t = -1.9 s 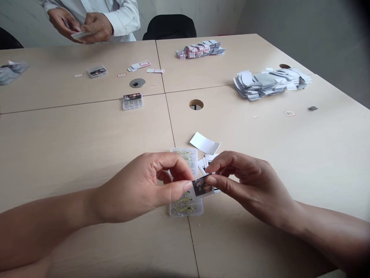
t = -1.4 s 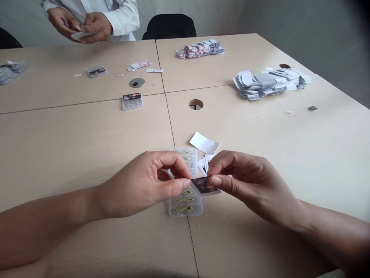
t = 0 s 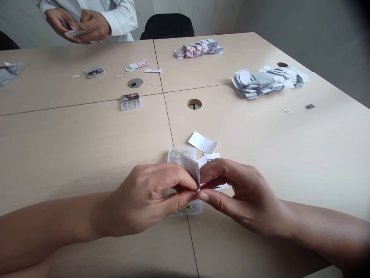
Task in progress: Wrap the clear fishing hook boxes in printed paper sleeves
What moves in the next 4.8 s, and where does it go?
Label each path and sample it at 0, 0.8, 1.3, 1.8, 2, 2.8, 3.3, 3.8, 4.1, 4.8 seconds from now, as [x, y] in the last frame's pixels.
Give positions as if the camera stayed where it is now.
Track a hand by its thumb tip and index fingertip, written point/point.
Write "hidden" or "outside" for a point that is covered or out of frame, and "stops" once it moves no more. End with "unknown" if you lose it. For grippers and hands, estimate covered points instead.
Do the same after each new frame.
black printed label: [191, 169] [191, 171] [194, 166] [193, 168] [194, 170] [200, 175] [199, 199] [207, 203] [200, 197] [205, 181]
white label backing paper: hidden hidden hidden hidden hidden [194, 176] [203, 218] [212, 223] [205, 220] [208, 190]
left hand: [197, 194]/[193, 199] [197, 195]/[198, 200] [195, 192]/[193, 200] [206, 193]/[201, 194] [205, 188]/[200, 193] [196, 176]/[199, 191] [196, 180]/[211, 197] [196, 175]/[199, 195] [196, 172]/[203, 191] [202, 194]/[205, 166]
right hand: [198, 195]/[203, 191] [201, 190]/[203, 191] [207, 188]/[209, 195] [206, 190]/[204, 196] [205, 188]/[205, 192] [208, 185]/[211, 191] [206, 183]/[196, 175] [211, 183]/[207, 187] [204, 187]/[197, 161] [209, 172]/[208, 166]

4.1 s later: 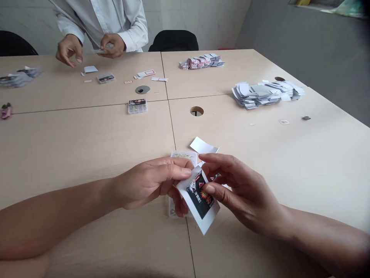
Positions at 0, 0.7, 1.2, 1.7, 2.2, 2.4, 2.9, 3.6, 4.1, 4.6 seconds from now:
black printed label: [201, 195] [205, 180] [201, 179] [222, 155] [215, 157] [213, 159] [204, 184] [207, 193] [212, 186] [213, 187]
clear fishing hook box: [184, 158] [184, 158] [184, 158] [184, 158] [183, 163] [183, 163] [180, 167] [170, 166] [163, 159] [172, 166]
white label backing paper: [204, 216] [208, 189] [201, 194] [216, 171] [214, 178] [212, 179] [203, 197] [206, 209] [210, 207] [217, 211]
left hand: [197, 172]/[203, 189] [202, 192]/[206, 167] [203, 180]/[202, 182] [186, 171]/[189, 147] [183, 182]/[191, 152] [182, 178]/[189, 151] [184, 194]/[197, 137] [179, 204]/[192, 150] [176, 145]/[198, 144] [179, 141]/[202, 156]
right hand: [204, 187]/[199, 161] [209, 172]/[208, 166] [206, 174]/[212, 170] [229, 150]/[237, 151] [219, 151]/[221, 150] [216, 152]/[217, 152] [213, 179]/[209, 184] [214, 186]/[212, 194] [218, 179]/[216, 186] [218, 180]/[214, 182]

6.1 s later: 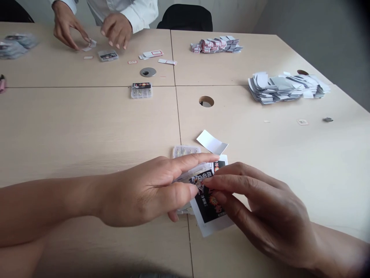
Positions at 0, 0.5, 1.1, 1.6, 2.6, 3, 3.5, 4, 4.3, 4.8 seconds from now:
clear fishing hook box: [190, 185] [188, 186] [188, 185] [188, 185] [187, 184] [187, 187] [186, 187] [186, 187] [187, 187] [185, 197]
left hand: [205, 189]/[218, 155] [204, 186]/[218, 155] [205, 190]/[219, 156] [203, 194]/[220, 157] [204, 193]/[220, 158] [205, 190]/[220, 159] [204, 187]/[220, 158] [205, 184]/[219, 158] [205, 180]/[219, 159] [204, 187]/[218, 162]
right hand: [221, 193]/[206, 184] [219, 193]/[204, 187] [219, 195]/[204, 185] [220, 196]/[204, 185] [218, 192]/[202, 184] [216, 192]/[201, 183] [215, 194]/[200, 183] [216, 193]/[201, 181] [216, 192]/[200, 182] [215, 197]/[202, 187]

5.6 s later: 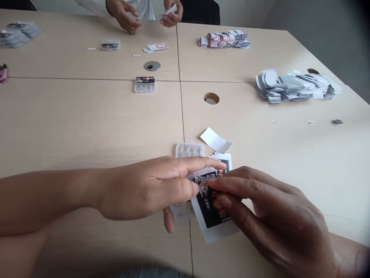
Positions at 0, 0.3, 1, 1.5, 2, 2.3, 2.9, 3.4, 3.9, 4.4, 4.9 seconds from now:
left hand: [211, 187]/[224, 163] [212, 186]/[224, 163] [214, 185]/[227, 166] [213, 184]/[226, 164] [214, 184]/[225, 166] [215, 185]/[226, 166] [217, 181]/[225, 166] [221, 179]/[227, 168] [217, 178]/[232, 166] [217, 177]/[225, 167] [218, 178]/[226, 166]

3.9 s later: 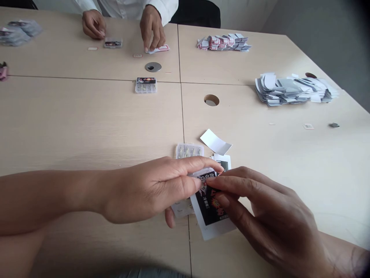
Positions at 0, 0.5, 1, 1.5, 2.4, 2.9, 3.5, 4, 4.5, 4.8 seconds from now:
black printed label: [211, 198] [211, 199] [212, 199] [212, 199] [215, 197] [214, 198] [210, 203] [209, 201] [200, 189] [197, 174]
clear fishing hook box: [188, 196] [188, 196] [189, 196] [188, 197] [187, 194] [186, 194] [188, 192] [187, 192] [186, 185] [190, 174]
white label backing paper: [216, 227] [216, 227] [216, 228] [217, 229] [225, 237] [226, 240] [221, 242] [217, 237] [200, 214] [200, 192]
left hand: [217, 180]/[231, 168] [217, 178]/[225, 168] [218, 179]/[226, 168] [218, 179]/[234, 168] [210, 173]/[228, 179] [212, 158]/[235, 184] [220, 188]/[221, 186] [218, 184]/[218, 188] [219, 171]/[215, 179] [216, 170]/[213, 177]
right hand: [218, 194]/[206, 184] [217, 193]/[206, 183] [219, 194]/[207, 183] [218, 193]/[207, 182] [228, 187]/[218, 174] [223, 188]/[217, 175] [222, 187]/[221, 190] [222, 188]/[222, 188] [224, 187]/[222, 190] [223, 191]/[214, 182]

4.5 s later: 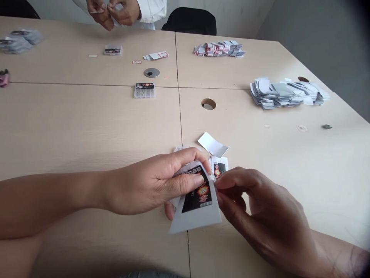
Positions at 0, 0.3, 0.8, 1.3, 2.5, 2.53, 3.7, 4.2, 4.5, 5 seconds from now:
black printed label: [197, 192] [194, 176] [198, 191] [194, 191] [186, 164] [186, 165] [182, 166] [179, 149] [188, 147] [195, 152]
clear fishing hook box: [184, 187] [187, 177] [185, 184] [182, 186] [185, 172] [185, 172] [177, 173] [172, 164] [176, 163] [185, 167]
white label backing paper: [198, 216] [197, 194] [194, 220] [191, 221] [198, 192] [198, 192] [203, 187] [215, 162] [216, 152] [216, 152]
left hand: [214, 173]/[212, 181] [211, 172]/[210, 179] [207, 168]/[209, 178] [199, 153]/[207, 176] [207, 170]/[203, 167] [207, 170]/[203, 168] [197, 178]/[194, 161] [187, 158]/[187, 138] [187, 149]/[195, 140] [195, 150]/[204, 144]
right hand: [220, 189]/[218, 191] [220, 192]/[210, 184] [223, 197]/[204, 192] [223, 198]/[205, 189] [226, 201]/[212, 206] [226, 201]/[212, 205] [230, 194]/[215, 193] [231, 171]/[220, 171] [227, 169]/[225, 159] [225, 179]/[206, 177]

